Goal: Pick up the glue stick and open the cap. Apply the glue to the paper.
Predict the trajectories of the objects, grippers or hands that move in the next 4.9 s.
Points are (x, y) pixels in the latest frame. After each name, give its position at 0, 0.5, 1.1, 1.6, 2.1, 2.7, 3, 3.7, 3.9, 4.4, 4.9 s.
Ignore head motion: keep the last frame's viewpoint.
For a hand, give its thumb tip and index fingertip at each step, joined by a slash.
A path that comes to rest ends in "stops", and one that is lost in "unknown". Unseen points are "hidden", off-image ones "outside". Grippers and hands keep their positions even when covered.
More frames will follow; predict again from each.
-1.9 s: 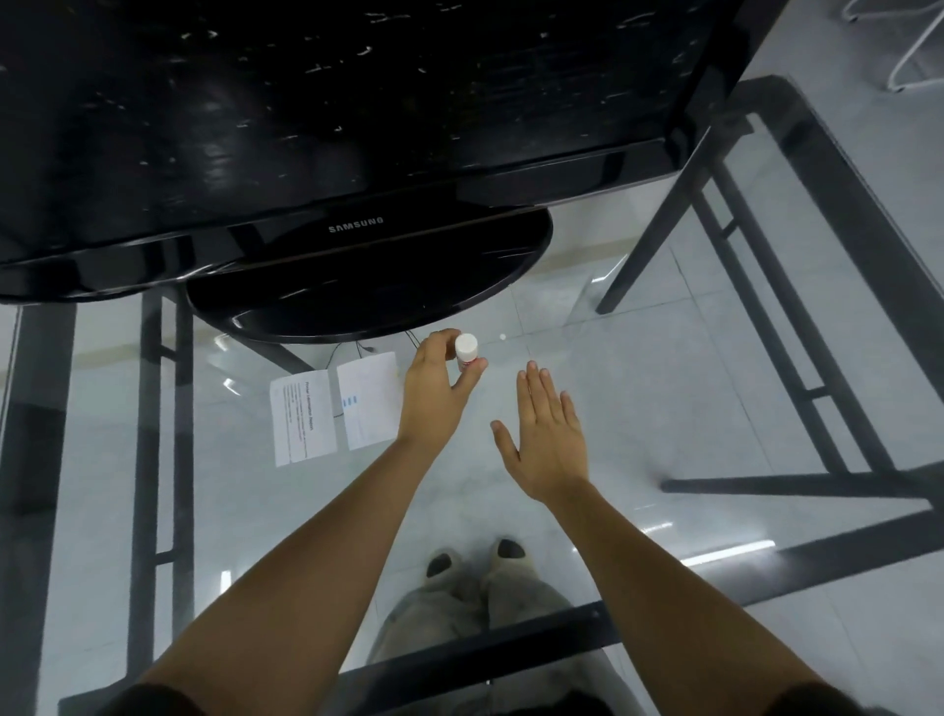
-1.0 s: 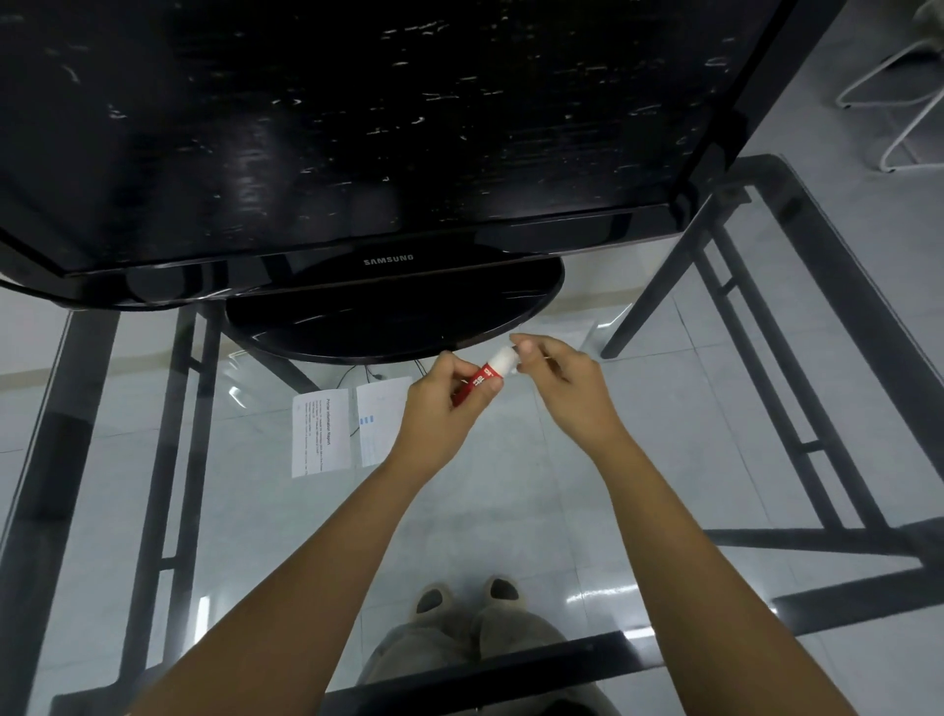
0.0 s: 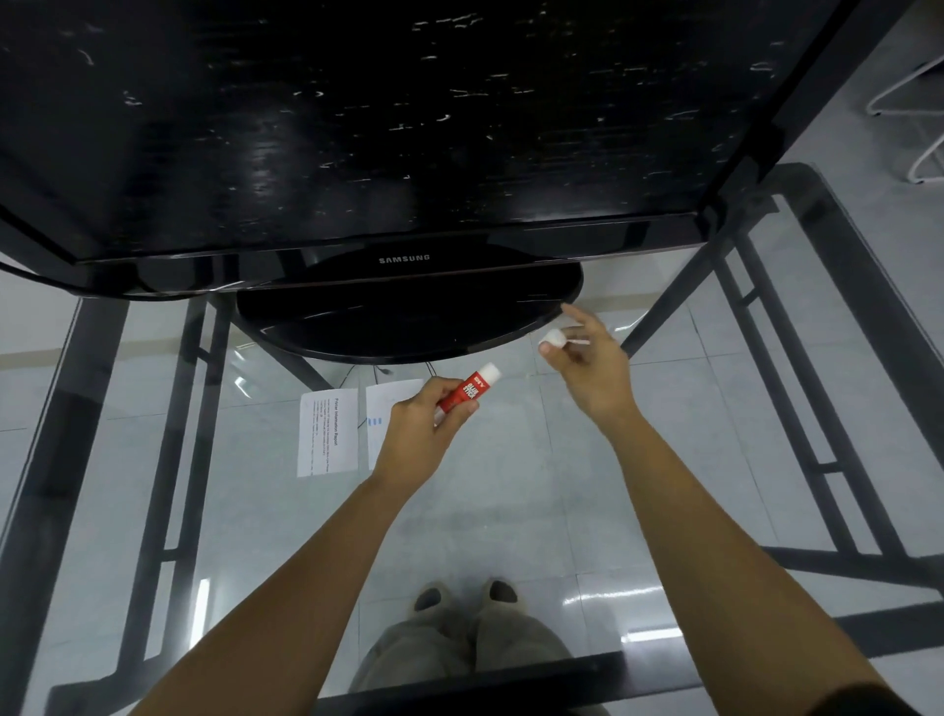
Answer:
red and white glue stick: (466, 391) (453, 381) (459, 379) (484, 387) (494, 377) (486, 369) (479, 370) (476, 364) (472, 362) (465, 360) (464, 359)
white glue stick cap: (555, 340) (531, 375) hidden hidden hidden hidden hidden hidden hidden hidden hidden
left hand: (472, 403)/(461, 381) (461, 393)/(451, 373) (476, 394)/(456, 377) (476, 418)/(457, 396) (477, 405)/(466, 398) (437, 371)/(450, 386) (464, 398)/(446, 386) (433, 379)/(440, 368) (453, 394)/(440, 378) (443, 396)/(426, 377) (442, 395)/(427, 372)
right hand: (544, 342)/(558, 312) (524, 388)/(534, 351) (502, 359)/(497, 358) (502, 364)/(493, 385) (501, 352)/(488, 368) (489, 345)/(475, 359) (485, 344)/(470, 356) (480, 343)/(465, 356) (478, 346)/(464, 354) (470, 343)/(455, 352) (469, 342)/(457, 354)

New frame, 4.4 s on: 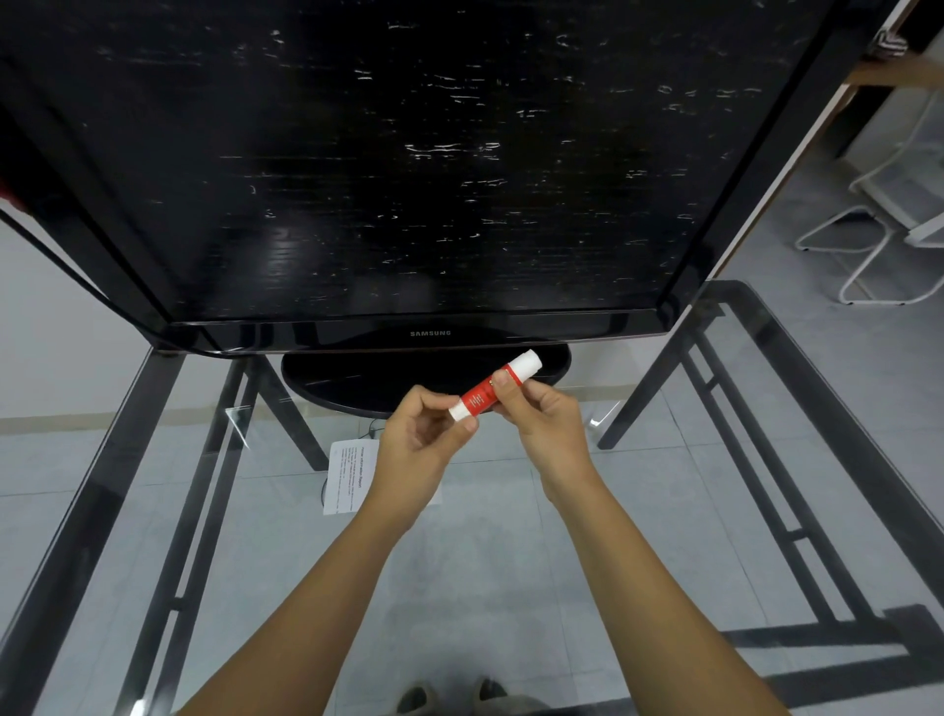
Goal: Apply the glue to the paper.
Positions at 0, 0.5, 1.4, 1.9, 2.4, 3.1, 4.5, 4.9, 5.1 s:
red and white glue stick: (494, 387) (494, 386) (473, 383) (374, 399) (349, 429) (396, 495) (433, 517) (438, 508) (438, 500)
paper slip with blue marks: (435, 496) (435, 496) (435, 496) (412, 468) (431, 473) (456, 507) stops
left hand: (474, 418)/(462, 403) (474, 417)/(464, 400) (454, 411)/(447, 394) (353, 431)/(349, 420) (330, 458)/(327, 449) (378, 502)/(383, 490) (446, 533)/(440, 512) (454, 525)/(446, 506) (448, 507)/(442, 491)
right hand: (498, 376)/(482, 389) (497, 376)/(483, 390) (487, 377)/(465, 381) (425, 480)/(434, 442) (435, 507)/(439, 469) (468, 536)/(463, 505) (474, 532)/(480, 490) stops

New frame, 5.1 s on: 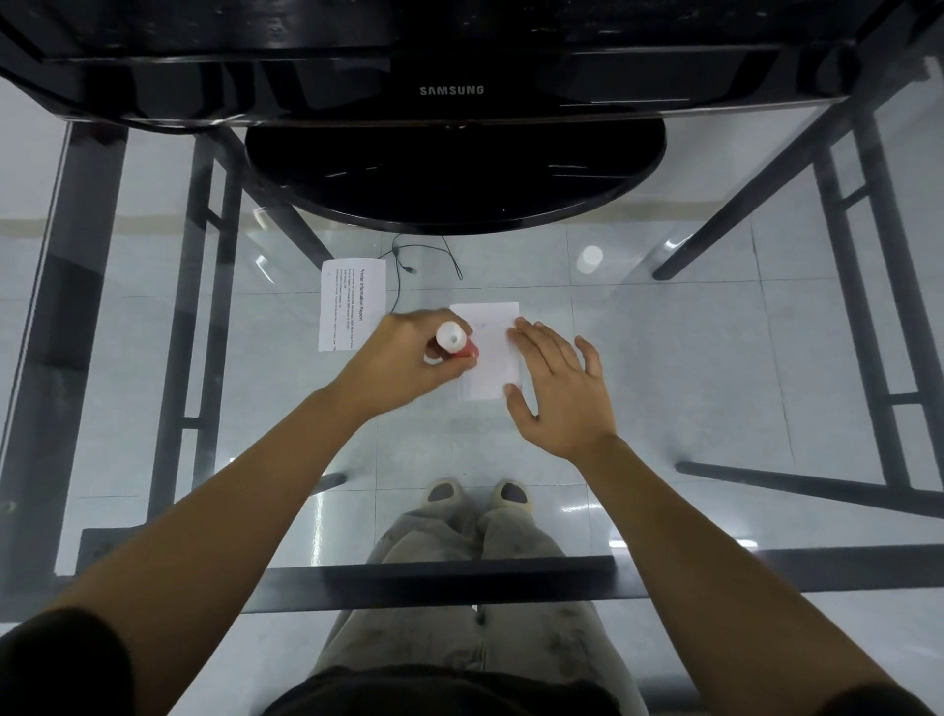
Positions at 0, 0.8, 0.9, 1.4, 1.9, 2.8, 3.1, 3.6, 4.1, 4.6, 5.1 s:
red and white glue stick: (459, 344) (464, 307) (462, 293) (489, 312) (489, 286) (497, 275) (492, 299) (472, 300) (483, 359) (480, 356) (493, 345)
left hand: (472, 354)/(464, 333) (480, 320)/(469, 302) (479, 309)/(468, 294) (498, 327)/(492, 306) (503, 305)/(493, 287) (507, 285)/(497, 269) (505, 316)/(495, 297) (490, 321)/(479, 304) (497, 377)/(489, 353) (491, 368)/(487, 348) (505, 365)/(503, 342)
right hand: (506, 382)/(517, 330) (505, 382)/(515, 345) (506, 381)/(516, 345) (504, 381)/(515, 342) (504, 382)/(516, 346) (504, 381)/(515, 344) (506, 382)/(517, 347) (506, 381)/(516, 347) (518, 386)/(519, 339) (517, 390)/(522, 322) (513, 390)/(536, 298)

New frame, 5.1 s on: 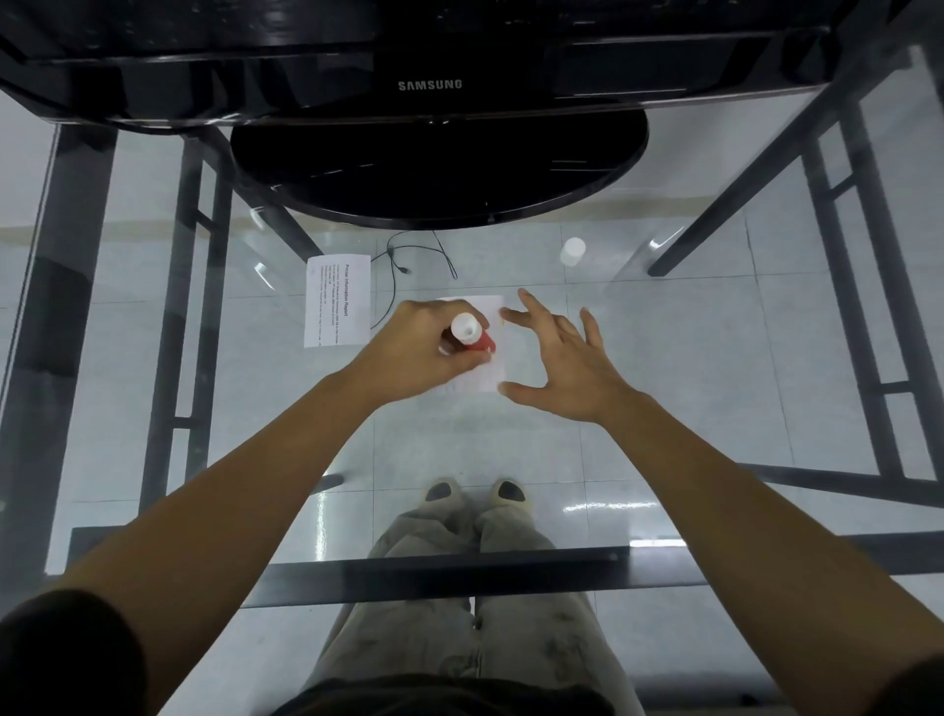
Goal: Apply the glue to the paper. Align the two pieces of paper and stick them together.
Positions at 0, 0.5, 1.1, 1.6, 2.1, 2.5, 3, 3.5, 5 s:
red and white glue stick: (475, 337) (486, 344) (482, 318) (458, 320) (442, 347) (414, 350) (519, 248) (542, 231) (543, 234)
paper slip with black text: (338, 300) (338, 300) (338, 300) (338, 300) (338, 300) (338, 300) (338, 300) (338, 300) (395, 350)
left hand: (487, 356)/(484, 334) (496, 355)/(494, 336) (493, 335)/(489, 318) (470, 335)/(463, 318) (457, 360)/(448, 339) (422, 356)/(413, 345) (527, 269)/(510, 237) (551, 249)/(545, 223) (389, 382)/(391, 338)
right hand: (498, 382)/(519, 291) (497, 381)/(523, 286) (498, 381)/(520, 288) (498, 381)/(517, 290) (500, 380)/(496, 321) (499, 382)/(500, 311) (558, 322)/(589, 282) (557, 329)/(592, 287) (494, 357)/(529, 317)

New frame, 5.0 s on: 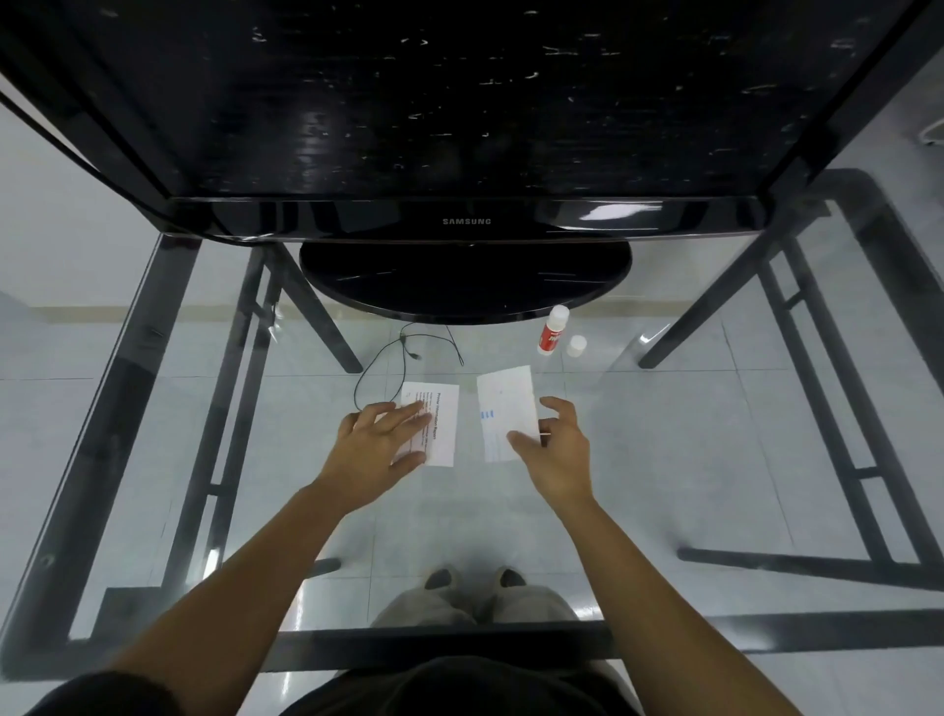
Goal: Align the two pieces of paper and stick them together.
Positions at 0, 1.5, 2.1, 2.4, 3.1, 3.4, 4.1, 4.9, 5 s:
paper slip with blue marks: (507, 413) (467, 434) (467, 434) hidden hidden hidden hidden hidden hidden
paper slip with black text: (426, 424) (501, 411) (489, 426) (485, 415) stops
left hand: (420, 452)/(422, 414) (471, 371)/(472, 382) (466, 405)/(462, 390) (460, 400)/(449, 385) stops
right hand: (513, 432)/(542, 398) (489, 440)/(508, 392) (518, 416)/(518, 399) (511, 404)/(514, 390) stops

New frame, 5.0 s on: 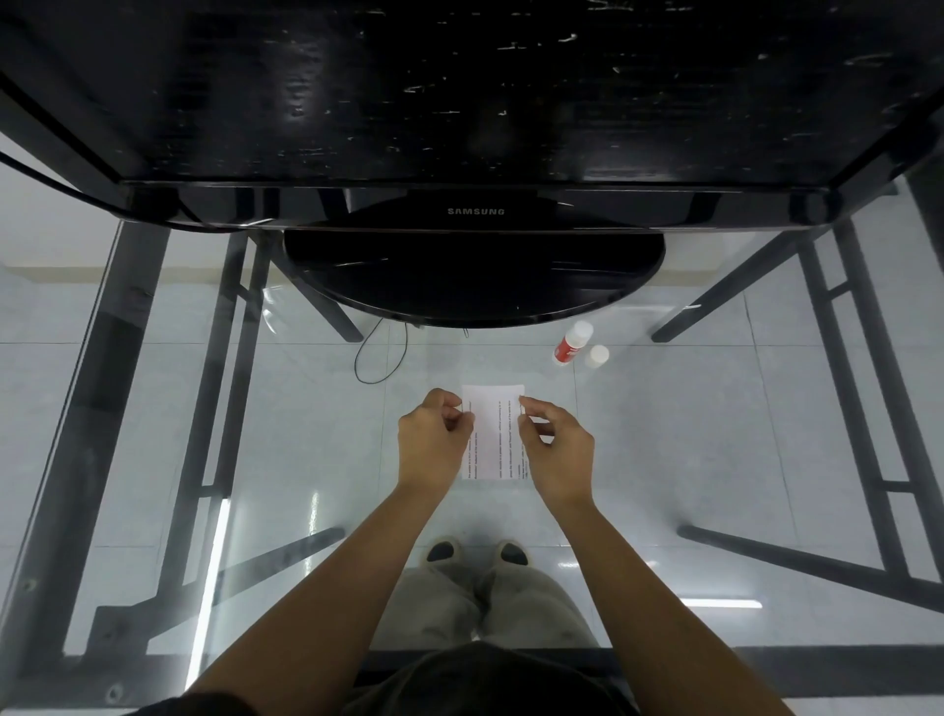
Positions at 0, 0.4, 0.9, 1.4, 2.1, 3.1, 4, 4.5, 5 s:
left hand: (464, 411)/(456, 404) (466, 413)/(448, 395) (468, 432)/(465, 391) (466, 437)/(467, 388) (465, 511)/(492, 465) (453, 422)/(475, 391) (478, 422)/(462, 377) (475, 467)/(458, 420) (477, 443)/(465, 397)
right hand: (522, 414)/(521, 400) (515, 425)/(520, 398) (502, 441)/(498, 390) (497, 440)/(502, 390) (496, 442)/(500, 391) (497, 440)/(499, 390) (498, 439)/(502, 390) stops

